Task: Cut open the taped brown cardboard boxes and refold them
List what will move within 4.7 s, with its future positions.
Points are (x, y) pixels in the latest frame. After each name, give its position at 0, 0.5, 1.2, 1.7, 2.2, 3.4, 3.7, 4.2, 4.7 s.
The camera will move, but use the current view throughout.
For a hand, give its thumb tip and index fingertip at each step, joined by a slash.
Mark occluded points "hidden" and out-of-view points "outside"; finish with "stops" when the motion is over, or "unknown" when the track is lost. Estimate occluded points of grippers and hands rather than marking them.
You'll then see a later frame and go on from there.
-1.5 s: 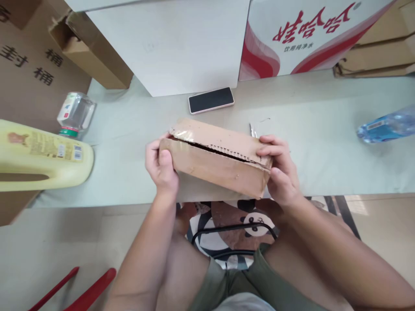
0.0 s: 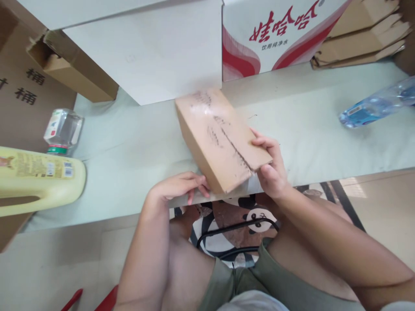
brown cardboard box with clear tape: (220, 143) (202, 162) (204, 162) (208, 160) (214, 166) (211, 169) (211, 169) (210, 169) (214, 167)
white utility knife: (238, 131) (238, 131) (243, 142) (253, 136) (240, 152) (232, 165) (231, 169) (227, 171) (250, 189)
left hand: (211, 182)/(210, 193) (162, 157)/(152, 133) (167, 154)/(160, 137) (170, 156)/(163, 136) (179, 160)/(175, 140) stops
right hand: (259, 168)/(247, 145) (238, 183)/(231, 166) (245, 152)/(245, 144) (254, 148)/(244, 137) (239, 158)/(234, 150) (219, 163)/(219, 164) (219, 168)/(216, 168) (217, 172)/(212, 170) (230, 177)/(228, 179)

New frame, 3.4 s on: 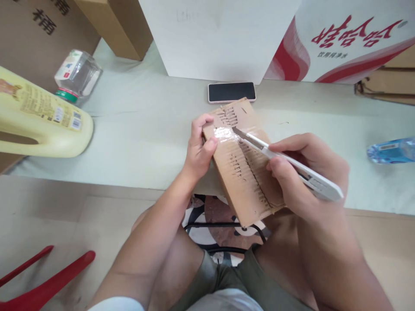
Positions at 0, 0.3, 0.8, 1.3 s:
white utility knife: (289, 164) (289, 168) (280, 169) (325, 195)
right hand: (269, 158)/(268, 159) (268, 163)/(265, 163) (261, 167)/(257, 163) (288, 175)/(281, 177)

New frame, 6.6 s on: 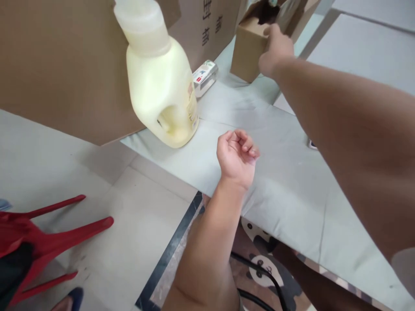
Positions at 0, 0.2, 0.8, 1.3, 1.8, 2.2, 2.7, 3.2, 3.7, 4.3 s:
brown cardboard box with torn flaps: (259, 41) (252, 45) (309, 145) hidden hidden hidden hidden hidden outside hidden
left hand: (230, 131)/(242, 141) (218, 131)/(231, 141) (229, 136)/(229, 131) (326, 162)/(328, 179) (350, 167)/(351, 187) (376, 181)/(363, 163) (376, 200)/(345, 189) (343, 180)/(311, 169) (324, 156)/(300, 160) (355, 177)/(325, 197)
right hand: (259, 58)/(256, 46) (262, 48)/(267, 40) (359, 158)/(383, 125) outside outside outside outside outside outside/(405, 211) outside

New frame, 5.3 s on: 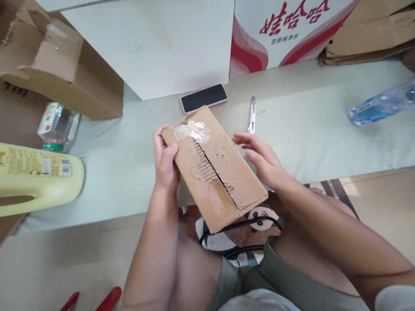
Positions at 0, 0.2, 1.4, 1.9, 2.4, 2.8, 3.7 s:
white utility knife: (252, 116) (252, 116) hidden (225, 165) (222, 165) (218, 165) (223, 165)
left hand: (176, 140)/(169, 130) (176, 141)/(169, 131) (179, 141)/(177, 132) stops
right hand: (244, 151)/(231, 137) (239, 147)/(241, 134) unknown

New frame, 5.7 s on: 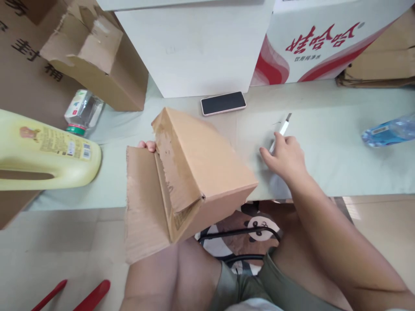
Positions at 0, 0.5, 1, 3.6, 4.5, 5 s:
brown cardboard box with torn flaps: hidden (183, 178) (230, 153) (202, 121) (310, 80) outside
white utility knife: (281, 132) (272, 136) stops
right hand: (262, 148)/(273, 135) (246, 191)/(223, 177) (263, 179)/(250, 152) (277, 136)/(275, 132) unknown

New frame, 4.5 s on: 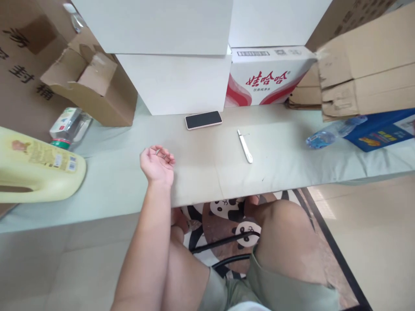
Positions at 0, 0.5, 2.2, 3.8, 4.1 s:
brown cardboard box with torn flaps: (253, 107) (309, 85) hidden hidden hidden
plain brown cardboard box: hidden hidden (174, 165) (212, 153) (203, 131)
left hand: (146, 145)/(158, 149) (141, 142)/(154, 148) (91, 158)/(109, 149) (169, 144)/(173, 140) (165, 145)/(166, 145)

